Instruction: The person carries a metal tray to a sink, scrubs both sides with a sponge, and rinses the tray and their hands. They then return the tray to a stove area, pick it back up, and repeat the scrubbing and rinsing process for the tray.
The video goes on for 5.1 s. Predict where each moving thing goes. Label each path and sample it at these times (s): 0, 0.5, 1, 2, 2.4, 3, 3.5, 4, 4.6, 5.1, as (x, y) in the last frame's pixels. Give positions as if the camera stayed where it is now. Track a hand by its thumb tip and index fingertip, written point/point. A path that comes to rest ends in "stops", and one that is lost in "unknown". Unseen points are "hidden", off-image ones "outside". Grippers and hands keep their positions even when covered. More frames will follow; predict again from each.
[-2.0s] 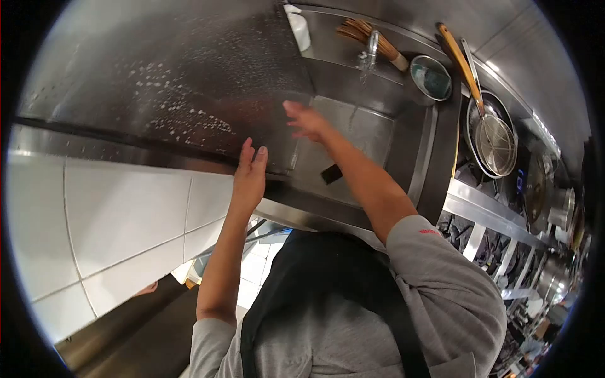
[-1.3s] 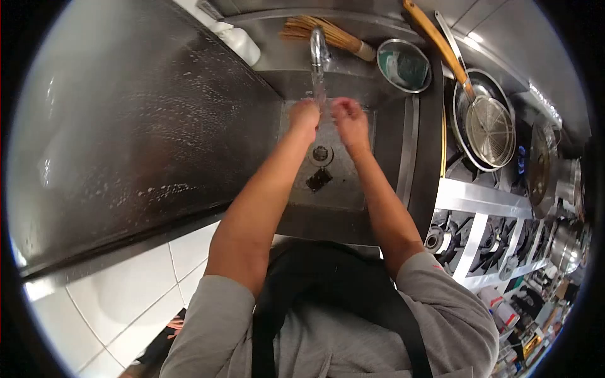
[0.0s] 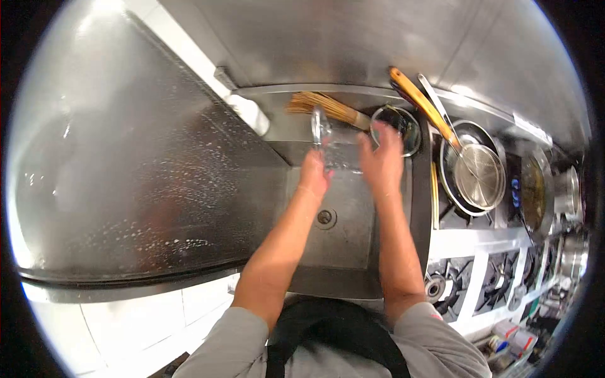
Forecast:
left hand: (316, 147)/(325, 145) (319, 155)/(325, 154) (122, 118)/(149, 91) (259, 348)/(263, 345) (283, 365)/(285, 363) (253, 362)/(255, 358) (270, 365)/(273, 362) (298, 375)/(299, 372) (263, 371)/(263, 367) (294, 377)/(294, 373)
right hand: (360, 140)/(375, 128) (338, 151)/(329, 153) (140, 106)/(141, 99) (164, 103)/(150, 111) (337, 155)/(331, 158) (242, 145)/(225, 153) (184, 159)/(164, 158) (315, 155)/(309, 160) (196, 179)/(189, 187) (273, 171)/(257, 175)

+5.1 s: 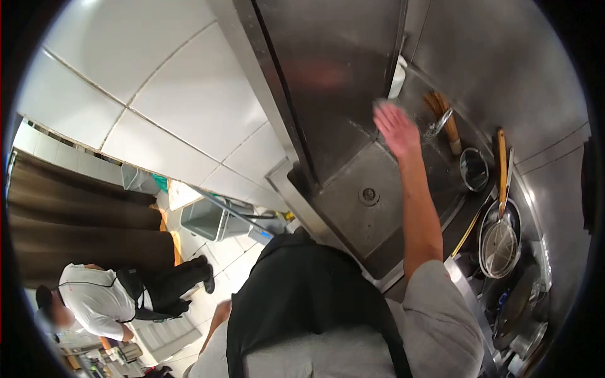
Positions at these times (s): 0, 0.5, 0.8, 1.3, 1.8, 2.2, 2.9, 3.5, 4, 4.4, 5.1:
left hand: (230, 299)/(232, 297) (226, 305)/(229, 304) (224, 290)/(227, 287) (239, 295)/(240, 294) (228, 285)/(230, 285) (236, 296)/(237, 296) (233, 275)/(233, 276) (208, 302)/(248, 297) (102, 370)/outside outside outside
right hand: (403, 115)/(389, 109) (425, 141)/(419, 139) (355, 155)/(348, 152) (402, 138)/(399, 138) outside (326, 171)/(331, 158) (429, 135)/(431, 131) (370, 224)/(379, 215) (314, 289)/(332, 275) (279, 304)/(292, 292) outside

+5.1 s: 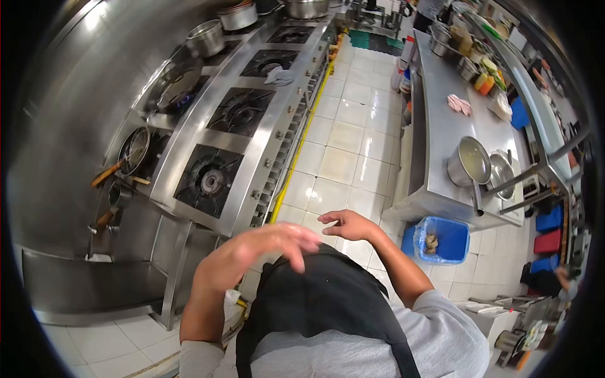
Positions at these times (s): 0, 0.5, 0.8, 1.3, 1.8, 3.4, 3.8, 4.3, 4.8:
left hand: (264, 243)/(296, 265) (250, 258)/(252, 262) (256, 265)/(259, 264) (280, 156)/(282, 162) (284, 149)/(290, 158) (349, 85)/(358, 99) (363, 70)/(369, 82) (359, 71)/(363, 81) (359, 71)/(360, 81)
right hand: (325, 233)/(321, 219) (358, 216)/(358, 207) (364, 192)/(365, 190) (400, 194)/(389, 209) (398, 129)/(396, 137) (341, 55)/(342, 58) (328, 41)/(324, 45) (327, 42)/(324, 46) (336, 45)/(337, 50)

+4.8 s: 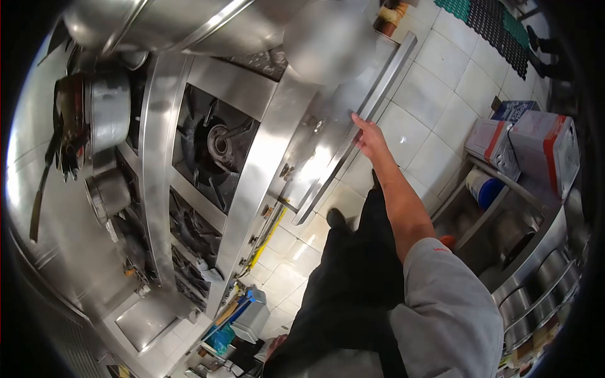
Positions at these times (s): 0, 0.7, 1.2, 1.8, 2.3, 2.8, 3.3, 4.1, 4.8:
grease-stained steel drip tray: (337, 128) (348, 143) (374, 161) (375, 182) (382, 200) (366, 272) (268, 283) (201, 325) (200, 354)
left hand: (285, 336)/(287, 334) (281, 216)/(284, 215) (314, 219)/(325, 221) (321, 243)/(328, 244) (326, 253)/(324, 246) (304, 319)/(317, 299) (285, 332)/(290, 320) (253, 353)/(258, 345) (231, 374)/(229, 369)
right hand: (353, 116)/(355, 119) (375, 138)/(382, 135) (432, 182)/(437, 176) (444, 194)/(446, 192) (460, 202)/(461, 202) (481, 297)/(483, 298) (392, 300)/(400, 288) (184, 312)/(183, 310) (180, 331)/(179, 329)

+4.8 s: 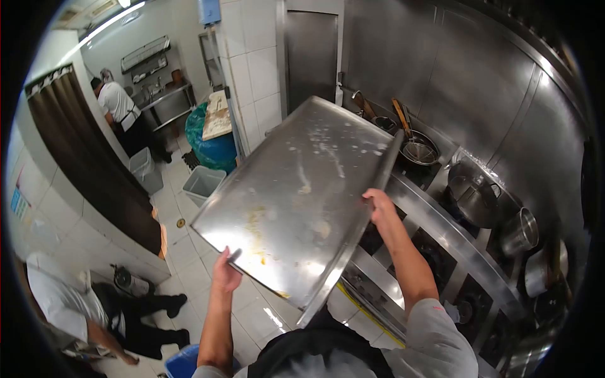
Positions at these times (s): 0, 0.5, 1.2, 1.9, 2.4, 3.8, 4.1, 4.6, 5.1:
grease-stained steel drip tray: (301, 200) (276, 101) (311, 100) (324, 96) (326, 104) (326, 101) (325, 100) (322, 98) (322, 95)
green scouring sponge: hidden hidden hidden hidden hidden (382, 122) (383, 114) (308, 101) (311, 90)
left hand: (226, 247)/(236, 242) (202, 128)/(233, 97) (285, 83)/(284, 81) (300, 87)/(299, 87) stops
right hand: (366, 194)/(368, 194) (309, 145)/(307, 147) (322, 144)/(320, 145) (337, 121)/(340, 129) (389, 122)/(392, 121) (383, 120)/(387, 121) (387, 111)/(387, 113) (311, 104)/(314, 101) (311, 91)/(313, 90)

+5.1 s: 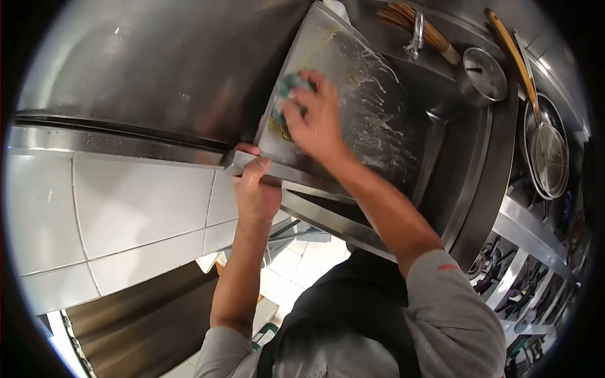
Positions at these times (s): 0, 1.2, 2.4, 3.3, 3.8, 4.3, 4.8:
grease-stained steel drip tray: (345, 112) (357, 113) (352, 111) (359, 134) (345, 135) (334, 141) (333, 149)
green scouring sponge: (291, 94) (401, 115) (294, 86) (306, 141) (271, 142) (266, 170) (383, 207)
left hand: (265, 163)/(256, 150) (266, 163)/(258, 155) (268, 159)/(253, 146) (264, 155)/(254, 145) (208, 163)/(245, 146) (208, 160)/(243, 143) (237, 159)/(250, 144)
right hand: (291, 98)/(295, 88) (384, 113)/(390, 100) (299, 91)/(297, 83) (320, 150)/(322, 143) (281, 156)/(291, 137) (278, 191)/(290, 166) (387, 205)/(386, 185)

